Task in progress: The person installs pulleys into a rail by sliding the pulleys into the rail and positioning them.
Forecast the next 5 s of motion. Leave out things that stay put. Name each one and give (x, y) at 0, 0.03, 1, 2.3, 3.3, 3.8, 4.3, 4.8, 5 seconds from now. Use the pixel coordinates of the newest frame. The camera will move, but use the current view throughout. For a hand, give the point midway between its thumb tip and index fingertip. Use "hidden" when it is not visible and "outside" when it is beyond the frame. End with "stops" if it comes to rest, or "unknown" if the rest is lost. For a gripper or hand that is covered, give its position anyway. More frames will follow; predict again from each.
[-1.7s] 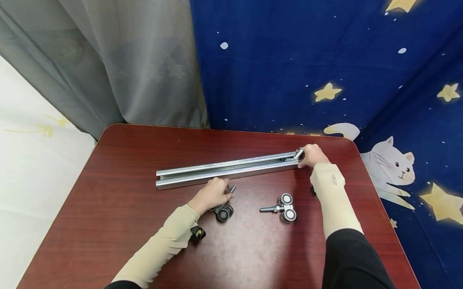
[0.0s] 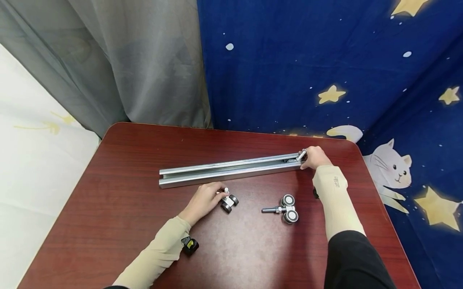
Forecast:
metal four-wheel pulley with bolt: (229, 201) (229, 201) (221, 198) (222, 199) (204, 195) (181, 197) (160, 198) (145, 195) (142, 191)
left hand: (223, 192) (223, 192) (217, 191) (215, 194) (194, 191) (171, 192) (146, 192) (130, 187) (127, 184)

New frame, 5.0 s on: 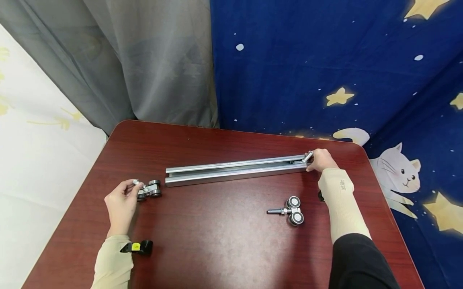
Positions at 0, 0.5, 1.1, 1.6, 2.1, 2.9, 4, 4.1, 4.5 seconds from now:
metal four-wheel pulley with bolt: (149, 189) (153, 179) (160, 178) (167, 175) (177, 174) (187, 172) stops
left hand: (134, 182) (139, 171) (149, 169) (158, 167) (169, 167) (180, 167) (177, 175) stops
right hand: (304, 166) (304, 165) (304, 165) (304, 164) (304, 164) (304, 165) (301, 156) (297, 153) (265, 146)

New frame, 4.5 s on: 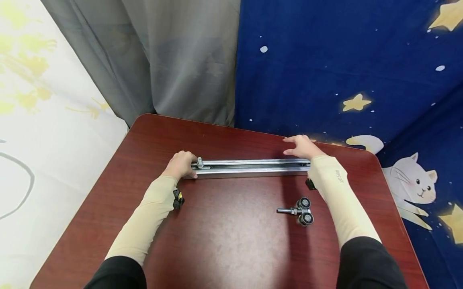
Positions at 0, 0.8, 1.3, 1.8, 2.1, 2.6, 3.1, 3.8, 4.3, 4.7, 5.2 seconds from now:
metal four-wheel pulley with bolt: (201, 165) (201, 165) (200, 166) (201, 166) (201, 166) (205, 166) (217, 166) (235, 164) (248, 164) (255, 164) (262, 164)
right hand: (280, 146) (208, 153) (191, 163) (192, 163) (193, 162) (198, 163) (211, 162) (231, 161) (245, 160) (254, 160) (262, 160)

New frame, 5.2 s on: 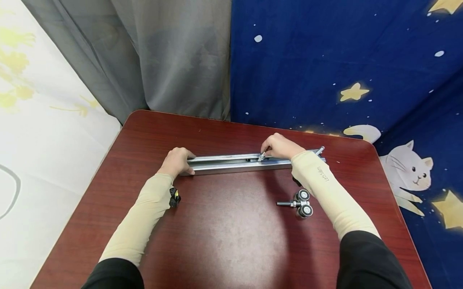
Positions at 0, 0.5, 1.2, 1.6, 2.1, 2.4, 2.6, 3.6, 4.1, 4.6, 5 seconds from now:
metal four-wheel pulley with bolt: (299, 204) (299, 204) (299, 204) (299, 204) (299, 204) (299, 204) (299, 204) (305, 203) (301, 203) (282, 203) (274, 204)
left hand: (190, 165) (190, 165) (190, 165) (190, 166) (191, 166) (215, 173) (237, 187) (278, 206) (273, 206) (255, 205) (248, 203)
right hand: (259, 155) (265, 154) (290, 151) (296, 157) stops

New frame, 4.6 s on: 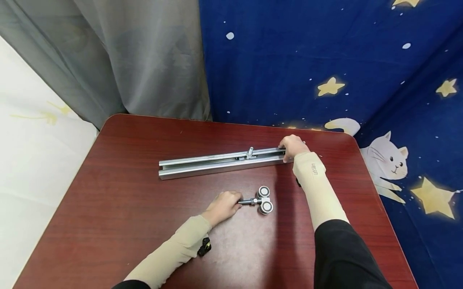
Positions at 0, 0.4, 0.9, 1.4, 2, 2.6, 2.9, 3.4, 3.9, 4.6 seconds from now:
metal four-wheel pulley with bolt: (260, 201) (252, 202) (259, 201) (269, 206) (268, 206) (263, 204) (252, 199) (244, 199) (243, 199) (231, 195)
left hand: (238, 205) (230, 203) (247, 199) (271, 197) (270, 197) (262, 196) (249, 194) (241, 197) (240, 195) (225, 191)

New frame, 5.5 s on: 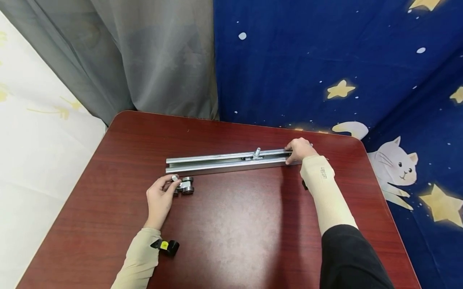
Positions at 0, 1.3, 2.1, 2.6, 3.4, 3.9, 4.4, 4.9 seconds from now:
metal four-wheel pulley with bolt: (183, 185) (147, 171) (157, 167) (158, 168) (166, 166) (173, 165) (178, 164) (181, 164)
left hand: (174, 178) (133, 163) (146, 158) (147, 160) (157, 159) (165, 157) (171, 157) (175, 157)

